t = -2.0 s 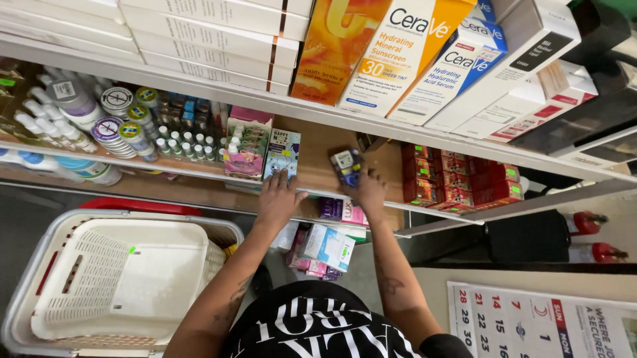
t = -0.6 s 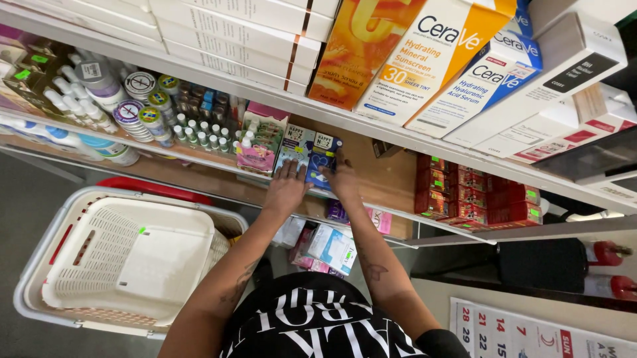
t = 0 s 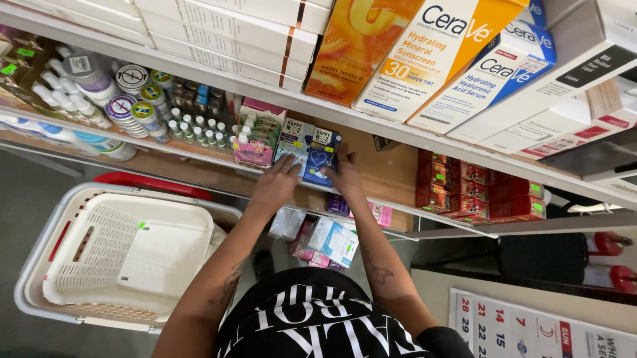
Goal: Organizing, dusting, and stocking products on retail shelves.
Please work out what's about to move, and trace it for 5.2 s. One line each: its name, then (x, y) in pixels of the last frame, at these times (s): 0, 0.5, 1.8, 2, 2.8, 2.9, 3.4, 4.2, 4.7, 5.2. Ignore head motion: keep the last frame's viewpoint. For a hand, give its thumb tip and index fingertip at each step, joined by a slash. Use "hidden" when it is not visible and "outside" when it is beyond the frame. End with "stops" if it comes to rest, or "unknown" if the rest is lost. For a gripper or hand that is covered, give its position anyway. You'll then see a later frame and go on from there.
small white plastic basket: (132, 255) (132, 255) (132, 255) (132, 255) (132, 255) (132, 255) (153, 251) (151, 218) outside outside
left hand: (299, 179)/(297, 163) (307, 182)/(300, 165) (314, 231)/(327, 235) (313, 270)/(316, 270) (251, 355)/(246, 352) outside/(237, 357) outside outside outside/(11, 357) outside
right hand: (321, 170)/(338, 143) (320, 171)/(335, 146) (305, 255)/(305, 230) (305, 274)/(304, 252) (316, 352)/(315, 347) (310, 347)/(308, 342) (202, 282)/(212, 259) (187, 271)/(200, 241) (5, 288)/(38, 243) outside

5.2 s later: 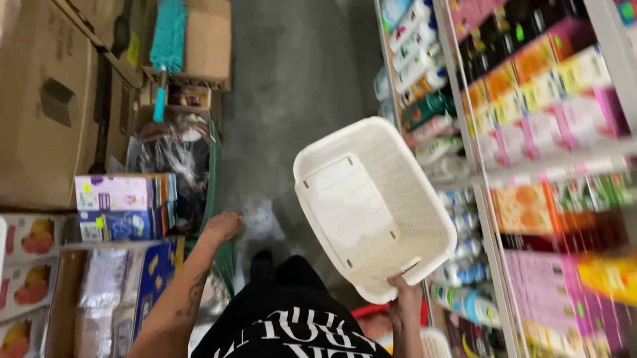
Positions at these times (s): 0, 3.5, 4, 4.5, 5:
teal microfiber duster: (167, 45) (167, 45) (161, 71) (207, 134) (291, 251)
left hand: (241, 223)/(241, 221) (312, 24)/(318, 31) unknown
right hand: (392, 280)/(397, 267) outside (182, 75)/(152, 74) unknown

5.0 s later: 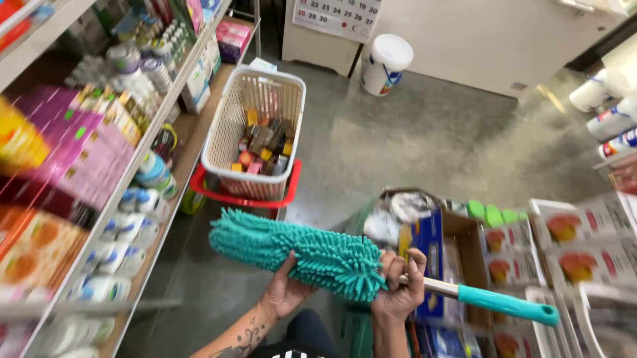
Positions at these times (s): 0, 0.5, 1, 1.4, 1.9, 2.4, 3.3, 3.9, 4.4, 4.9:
teal microfiber duster: (333, 264) (322, 74) outside outside outside outside outside outside outside outside
left hand: (293, 253)/(319, 251) (318, 83)/(314, 83) outside/(308, 5) outside outside outside outside outside outside outside
right hand: (415, 265)/(410, 250) (386, 113)/(391, 96) (364, 28)/(361, 12) outside outside outside outside outside outside outside

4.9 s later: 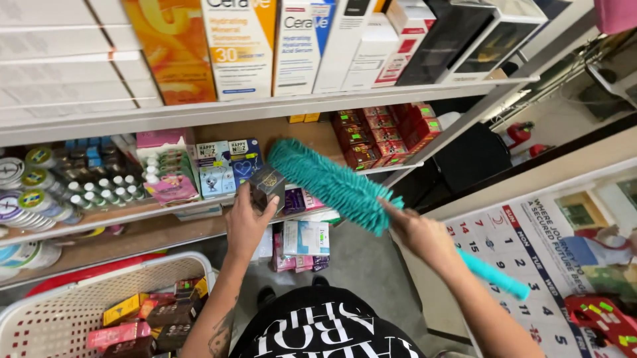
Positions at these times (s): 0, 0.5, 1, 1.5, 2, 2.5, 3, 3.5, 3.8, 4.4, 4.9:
teal microfiber duster: (348, 196) (367, 180) (339, 184) (299, 153) (321, 170) (405, 230) (392, 235) (345, 203) (332, 187) (315, 179) (315, 180)
tall dark brown box: (266, 188) (256, 188) (252, 187) (244, 198) (236, 195) (293, 147) (311, 137) (304, 135) stops
left hand: (276, 198)/(253, 184) (267, 197)/(245, 183) (264, 194)/(240, 180) (254, 205)/(232, 192) (247, 201)/(222, 188) (301, 157)/(279, 140) (319, 146)/(297, 129) (267, 254)/(264, 242) (268, 301)/(263, 290) (290, 304)/(291, 296) (287, 317)/(286, 306)
right hand: (396, 222)/(386, 193) (395, 216)/(385, 188) (377, 215)/(366, 188) (317, 166)/(306, 138) (356, 201)/(349, 174) (454, 295)/(447, 280) (412, 289)/(415, 268) (368, 226)/(364, 208) (351, 207)/(347, 187) (336, 194)/(326, 176) (348, 203)/(335, 183)

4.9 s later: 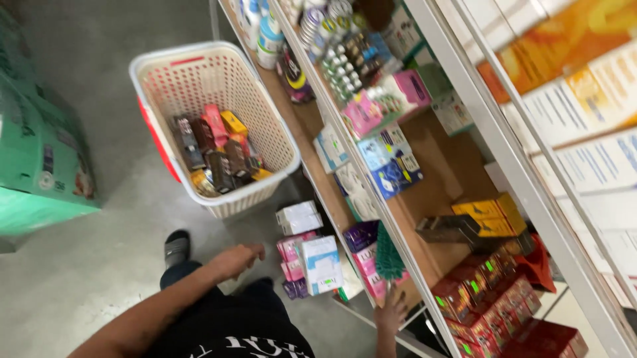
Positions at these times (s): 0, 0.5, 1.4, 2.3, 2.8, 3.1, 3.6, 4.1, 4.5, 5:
left hand: (250, 261)/(260, 257) (136, 219)/(126, 232) outside outside outside outside outside outside outside outside
right hand: (376, 304)/(394, 281) (273, 242)/(284, 217) outside outside outside outside outside outside outside outside

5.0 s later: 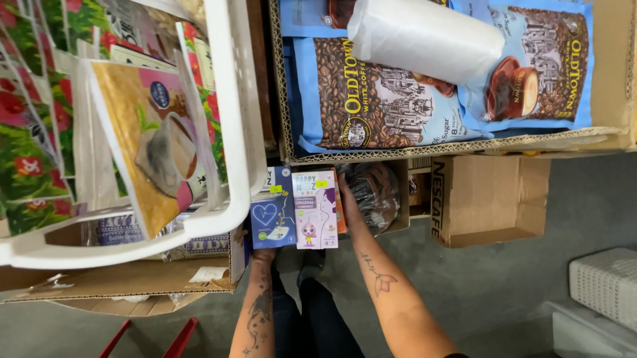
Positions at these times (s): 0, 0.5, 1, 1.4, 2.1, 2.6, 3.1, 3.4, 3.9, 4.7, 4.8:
stack of assorted Happy Noz boxes: (296, 209) (312, 220) (337, 279) (270, 311) outside outside outside outside outside stops
lilac Happy Noz box: (316, 209) (333, 228) (356, 342) outside outside outside outside outside outside outside outside
left hand: (267, 221)/(268, 212) (279, 232)/(283, 222) (283, 325)/(284, 298) outside outside outside outside outside outside outside outside
right hand: (342, 174)/(320, 175) (356, 191)/(334, 191) (378, 272)/(350, 270) (276, 320)/(259, 318) outside outside outside outside outside outside outside

